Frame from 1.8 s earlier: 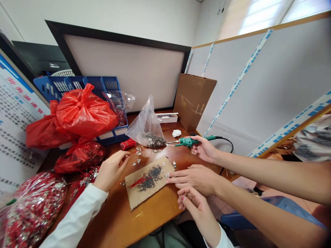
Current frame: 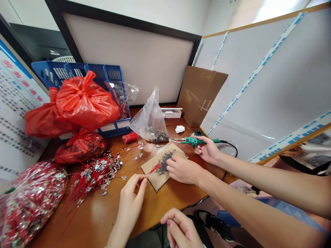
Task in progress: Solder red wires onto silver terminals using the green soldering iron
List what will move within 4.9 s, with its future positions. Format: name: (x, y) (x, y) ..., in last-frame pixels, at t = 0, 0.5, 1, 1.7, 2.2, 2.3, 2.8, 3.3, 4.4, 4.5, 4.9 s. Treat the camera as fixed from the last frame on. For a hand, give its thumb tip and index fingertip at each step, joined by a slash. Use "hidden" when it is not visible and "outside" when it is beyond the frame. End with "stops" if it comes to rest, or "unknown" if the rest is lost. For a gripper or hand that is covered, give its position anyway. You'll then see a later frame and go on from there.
left hand: (146, 179)/(148, 182) (142, 179)/(144, 181) (142, 179)/(144, 180) (144, 179)/(146, 180) (144, 180)/(145, 180) (143, 180)/(145, 181) (145, 181)/(146, 181) (145, 177)/(147, 176) (158, 146)/(165, 146) (158, 147)/(166, 147) (181, 146)/(191, 147)
right hand: (167, 216)/(159, 225) (163, 220)/(159, 229) (165, 219)/(164, 227) (174, 215)/(166, 225) (168, 219)/(167, 224) (165, 221)/(167, 224) (164, 224)/(168, 226) (158, 185)/(160, 188) (165, 176)/(168, 179) (171, 175)/(171, 181) (164, 208)/(161, 198)

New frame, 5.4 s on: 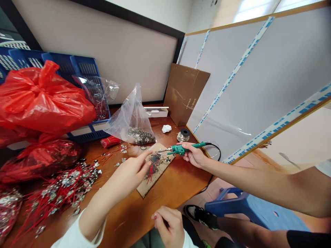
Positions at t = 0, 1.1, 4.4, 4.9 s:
left hand: (150, 161)/(154, 153) (127, 163)/(129, 163) (131, 165)/(134, 166) (123, 163)/(126, 162)
right hand: (156, 214)/(151, 226) (172, 181)/(169, 189) (185, 142)/(180, 143) (170, 156)/(172, 151)

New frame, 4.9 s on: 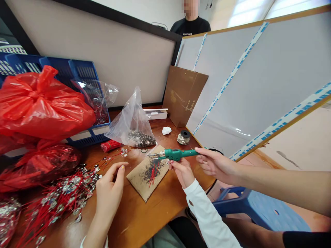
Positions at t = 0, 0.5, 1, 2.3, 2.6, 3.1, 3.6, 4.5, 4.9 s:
green soldering iron: (183, 154) (187, 159) (190, 160) (192, 159) (202, 156) (208, 154) (190, 161) (176, 155) (179, 155)
scorched cardboard pad: (152, 172) (152, 172) (152, 172) (152, 172) (152, 172) (153, 171) (147, 177) (132, 177) (132, 177)
small bunch of red wires: (153, 175) (153, 175) (153, 175) (153, 175) (153, 175) (153, 175) (153, 175) (153, 175) (133, 177)
left hand: (125, 167)/(128, 166) (120, 167)/(124, 166) (121, 167)/(124, 166) (118, 168)/(123, 166) (142, 177)/(141, 172) (153, 186)/(146, 171) (132, 193)/(133, 175) (124, 177)/(123, 170) (132, 179)/(134, 182)
right hand: (172, 159)/(174, 154) (176, 158)/(177, 153) (180, 157)/(178, 153) (186, 154)/(184, 151) (200, 149)/(199, 148) (204, 147)/(204, 143) (182, 158)/(181, 154) (168, 154)/(167, 151) (173, 153)/(171, 150)

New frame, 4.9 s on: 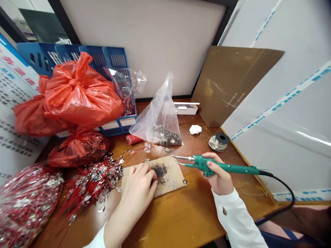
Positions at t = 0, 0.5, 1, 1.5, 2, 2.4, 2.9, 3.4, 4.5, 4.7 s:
green soldering iron: (215, 166) (214, 175) (215, 173) (213, 173) (212, 173) (210, 174) stops
left hand: (154, 180)/(155, 184) (153, 179)/(153, 185) (145, 177)/(151, 175) (145, 175)/(154, 176) (153, 179)/(153, 186) stops
right hand: (206, 162)/(203, 157) (205, 173)/(201, 167) (206, 170)/(203, 165) (204, 170)/(201, 166) (203, 171)/(200, 165) (200, 173)/(197, 167) (200, 172)/(197, 167) (200, 171)/(196, 167) (197, 173)/(194, 169) (197, 173)/(194, 169)

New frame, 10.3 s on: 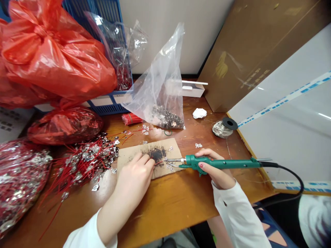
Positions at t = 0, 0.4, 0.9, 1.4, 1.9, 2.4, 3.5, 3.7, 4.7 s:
green soldering iron: (210, 163) (211, 163) (212, 158) (212, 158) (213, 159) (213, 158) (222, 156) (222, 156) (212, 167)
small bunch of red wires: (157, 163) (155, 162) (153, 159) (152, 157) (152, 156) (152, 157) (152, 157) (153, 158) (156, 163)
left hand: (150, 165)/(150, 170) (149, 163)/(149, 169) (147, 160)/(147, 163) (146, 160)/(146, 162) (145, 159)/(145, 162) (145, 159)/(145, 162) (145, 161)/(146, 163) (145, 160)/(145, 164) (149, 163)/(150, 168)
right hand: (198, 163)/(196, 157) (199, 162)/(200, 152) (207, 155)/(210, 152) (208, 161)/(213, 154) (207, 162)/(215, 157) (207, 162)/(215, 155) (217, 152)/(213, 143) (216, 151)/(212, 145) (203, 166)/(198, 159)

